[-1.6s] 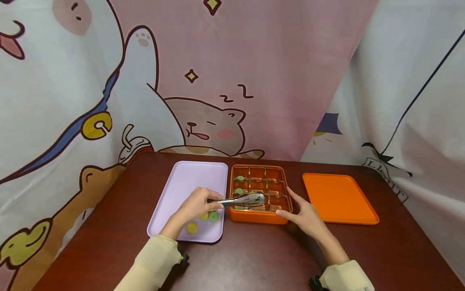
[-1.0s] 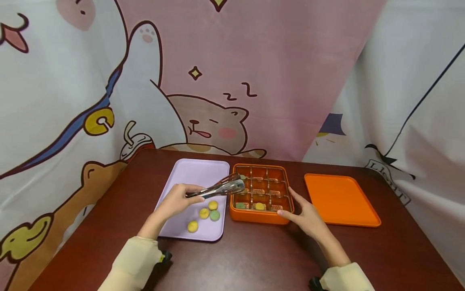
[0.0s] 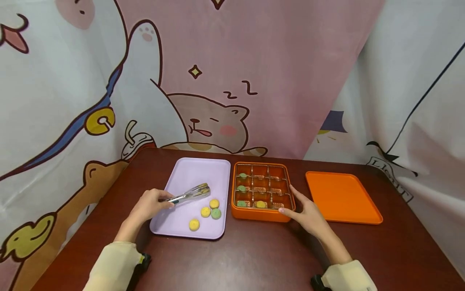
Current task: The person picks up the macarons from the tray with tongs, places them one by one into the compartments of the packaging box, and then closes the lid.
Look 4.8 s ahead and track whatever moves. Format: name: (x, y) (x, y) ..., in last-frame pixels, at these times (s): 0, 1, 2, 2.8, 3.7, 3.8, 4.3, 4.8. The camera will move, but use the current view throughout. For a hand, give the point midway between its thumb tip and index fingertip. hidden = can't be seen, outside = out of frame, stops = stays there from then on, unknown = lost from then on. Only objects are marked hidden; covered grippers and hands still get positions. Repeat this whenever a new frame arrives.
metal tongs: (185, 196) (195, 186) (233, 184) (234, 179) (204, 182) (203, 183) (195, 189) (191, 199)
yellow macaron: (204, 191) (215, 180) (252, 180) (260, 190) stops
left hand: (178, 203) (189, 194) (227, 190) (229, 185) (200, 188) (196, 190) (188, 196) (184, 204)

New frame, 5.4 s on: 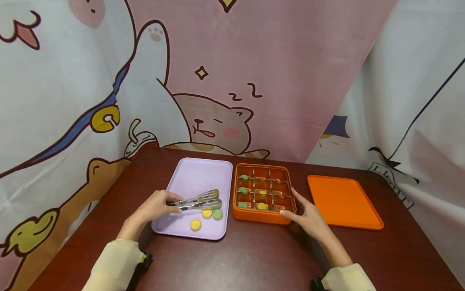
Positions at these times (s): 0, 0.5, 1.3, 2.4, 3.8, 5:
metal tongs: (193, 203) (193, 199) (197, 191) (221, 174) (242, 169) (213, 177)
yellow macaron: (215, 201) (214, 196) (218, 187) (241, 170) (261, 177) (261, 177)
left hand: (187, 207) (186, 204) (191, 198) (216, 180) (239, 174) (209, 183)

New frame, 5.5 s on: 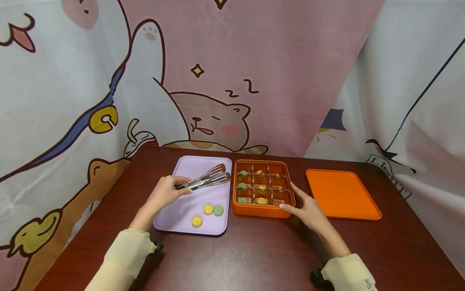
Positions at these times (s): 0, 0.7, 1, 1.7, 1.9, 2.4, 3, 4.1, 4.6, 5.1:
metal tongs: (202, 181) (186, 197) (182, 204) (185, 204) (188, 198) (219, 186) (256, 189) (234, 186) (182, 199) (169, 219)
yellow macaron: (208, 209) (208, 209) (208, 209) (208, 201) (211, 194) (242, 184) (279, 191) (278, 203) stops
left hand: (196, 187) (180, 203) (176, 209) (178, 208) (182, 203) (214, 190) (250, 192) (228, 190) (176, 205) (163, 223)

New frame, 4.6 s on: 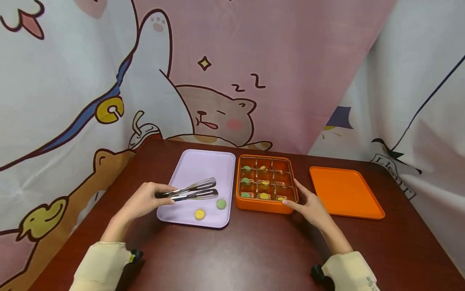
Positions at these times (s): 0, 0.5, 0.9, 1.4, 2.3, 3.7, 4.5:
metal tongs: (186, 192) (173, 212) (174, 213) (176, 210) (193, 189) (263, 175) (223, 178)
yellow macaron: (200, 214) (200, 214) (199, 214) (200, 209) (217, 188) (282, 183) (281, 185)
left hand: (180, 198) (167, 215) (169, 216) (172, 213) (186, 193) (259, 176) (220, 181)

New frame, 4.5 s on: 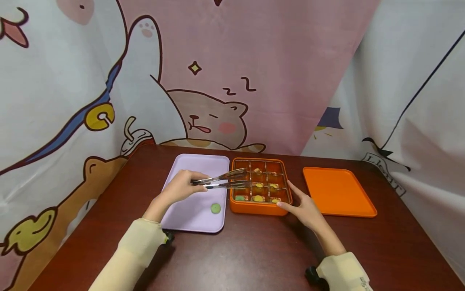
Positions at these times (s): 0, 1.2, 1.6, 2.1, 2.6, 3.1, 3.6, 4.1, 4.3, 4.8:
metal tongs: (217, 181) (189, 203) (193, 188) (218, 172) (244, 167) (251, 167) (252, 166) (235, 160) (219, 160) (178, 175)
green macaron: (215, 208) (213, 204) (216, 186) (240, 168) (265, 163) (273, 164) (275, 173) stops
left hand: (213, 185) (183, 207) (186, 194) (213, 176) (241, 171) (251, 170) (252, 169) (232, 164) (216, 166) (175, 180)

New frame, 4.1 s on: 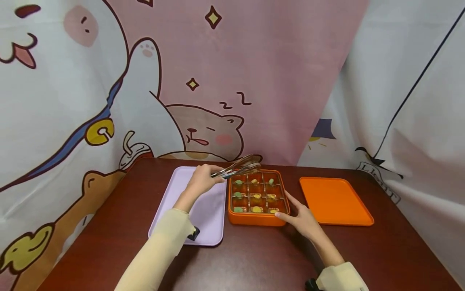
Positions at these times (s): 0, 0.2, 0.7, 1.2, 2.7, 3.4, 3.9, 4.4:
metal tongs: (232, 170) (217, 170) (177, 186) (164, 200) (155, 206) stops
orange box lid: (335, 201) (335, 201) (335, 201) (335, 201) (335, 201) (345, 203) (307, 175) (268, 179)
left hand: (229, 174) (213, 176) (173, 192) (158, 207) (312, 199) (332, 206) (280, 186) (240, 166)
right hand: (286, 201) (286, 202) (286, 201) (286, 202) (378, 208) unknown

